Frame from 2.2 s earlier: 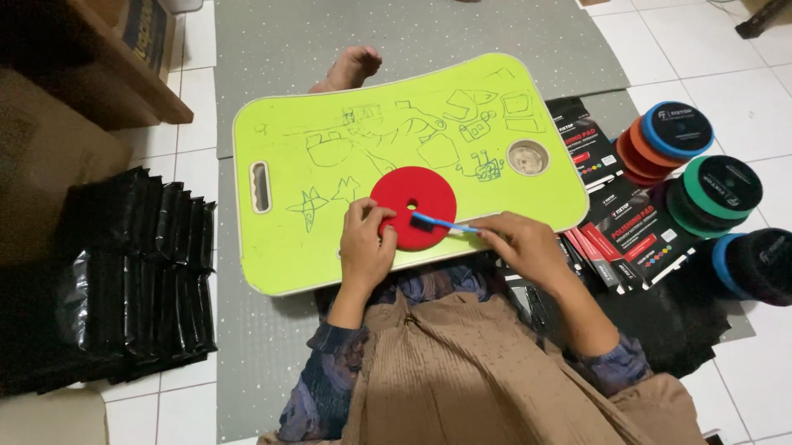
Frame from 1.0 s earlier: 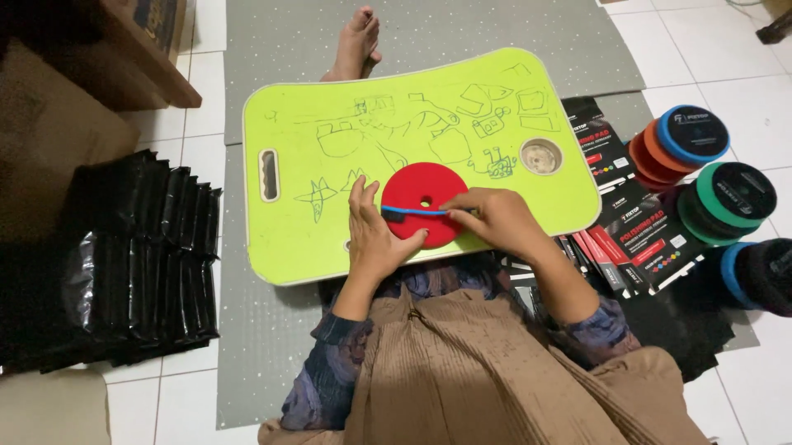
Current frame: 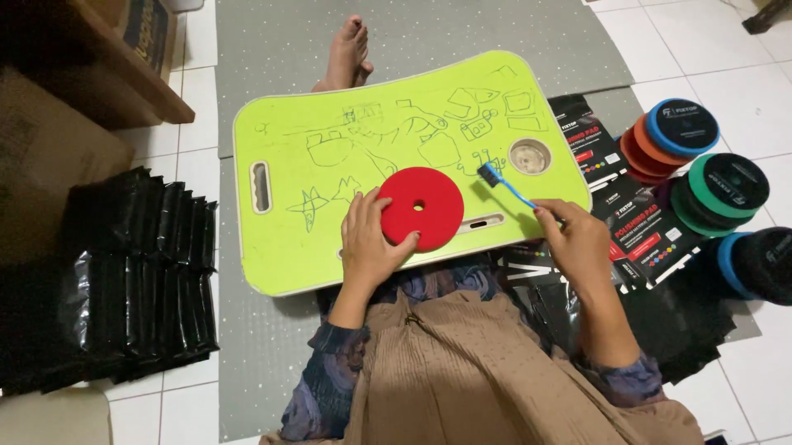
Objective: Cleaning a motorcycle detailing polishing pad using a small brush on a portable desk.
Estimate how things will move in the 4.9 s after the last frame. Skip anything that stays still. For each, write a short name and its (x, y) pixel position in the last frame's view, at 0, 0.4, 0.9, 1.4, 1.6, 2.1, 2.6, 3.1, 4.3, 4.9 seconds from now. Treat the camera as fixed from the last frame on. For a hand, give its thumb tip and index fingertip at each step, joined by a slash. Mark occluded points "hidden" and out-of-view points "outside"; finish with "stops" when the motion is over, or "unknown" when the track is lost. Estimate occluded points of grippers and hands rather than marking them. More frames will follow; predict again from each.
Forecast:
red polishing pad with black backing: (420, 209) (415, 190) (419, 199) (414, 184) (407, 180) (405, 183) (403, 176) (403, 175) (421, 205) (421, 207)
blue toothbrush with black bristles: (511, 189) (472, 176) (466, 147) (449, 180) (459, 184) (475, 157) (462, 197) (450, 214) (448, 209) (449, 171)
left hand: (417, 236)/(390, 201) (385, 233)/(394, 214) (418, 243)/(394, 206) (407, 239)/(395, 207) (407, 237)/(396, 209) (406, 236)/(390, 206) (403, 235)/(392, 205) (405, 237)/(396, 202) (428, 246)/(390, 208) (415, 235)/(372, 197)
right hand: (529, 217)/(525, 208) (496, 189)/(492, 184) (484, 170)/(480, 163) (475, 196)/(469, 188) (485, 202)/(481, 194) (491, 182)/(489, 174) (489, 214)/(483, 206) (484, 222)/(478, 213) (483, 218)/(478, 211) (471, 184)/(470, 179)

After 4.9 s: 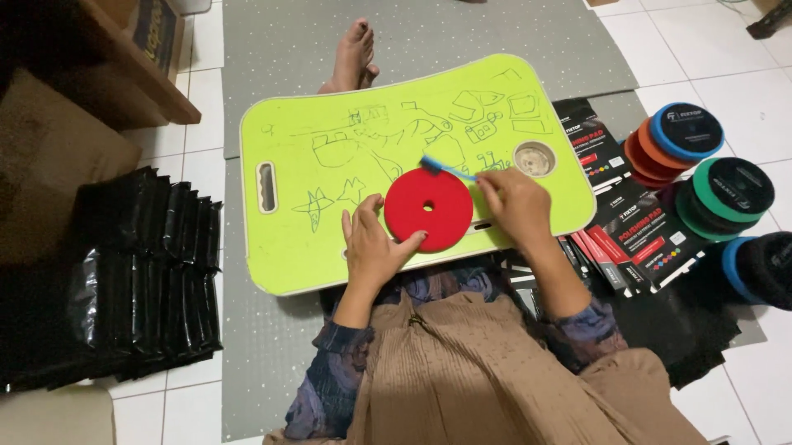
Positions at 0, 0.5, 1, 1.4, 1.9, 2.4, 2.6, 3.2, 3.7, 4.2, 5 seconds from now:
red polishing pad with black backing: (428, 209) (430, 212) (431, 209) (433, 208) (427, 203) (409, 203) stops
blue toothbrush with black bristles: (457, 173) (473, 155) (460, 231) (475, 247) (456, 183) (472, 192) (447, 231) (500, 194) (470, 202) (452, 227) (448, 207)
left hand: (422, 237)/(379, 199) (423, 237)/(390, 195) (439, 258)/(405, 202) (436, 258)/(405, 205) (433, 246)/(401, 207) (397, 221)/(365, 193) (421, 239)/(376, 196) (425, 250)/(375, 199) (426, 247)/(374, 196) stops
right hand: (478, 187)/(477, 182) (491, 175)/(490, 169) (495, 236)/(490, 228) (509, 252)/(505, 245) (476, 200)/(467, 204) (495, 209)/(491, 201) (480, 239)/(474, 230) (520, 220)/(514, 208) (498, 222)/(491, 212) (488, 230)/(480, 222) (478, 221)/(471, 212)

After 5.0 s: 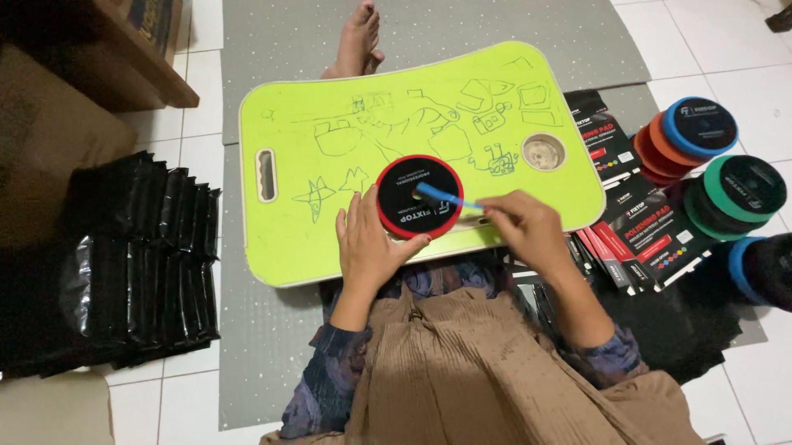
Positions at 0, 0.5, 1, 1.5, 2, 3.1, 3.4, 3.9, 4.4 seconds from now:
red polishing pad with black backing: (418, 197) (417, 194) (417, 188) (422, 194) (427, 196) (430, 193) (432, 197) (436, 193) (455, 199)
blue toothbrush with black bristles: (454, 200) (423, 220) (411, 189) (416, 166) (479, 154) (497, 174) (471, 213) (501, 177) (503, 163)
left hand: (431, 244)/(374, 187) (430, 244)/(365, 182) (410, 231)/(398, 213) (420, 233)/(392, 210) (418, 227)/(396, 201) (420, 225)/(400, 196) (417, 226)/(402, 195) (424, 212)/(427, 195) (604, 274)/(600, 266)
right hand: (486, 216)/(478, 206) (459, 218)/(450, 209) (441, 189)/(433, 182) (442, 172)/(437, 168) (493, 176)/(487, 166) (521, 200)/(515, 192) (510, 222)/(505, 213) (530, 197)/(533, 187) (637, 239)/(640, 230)

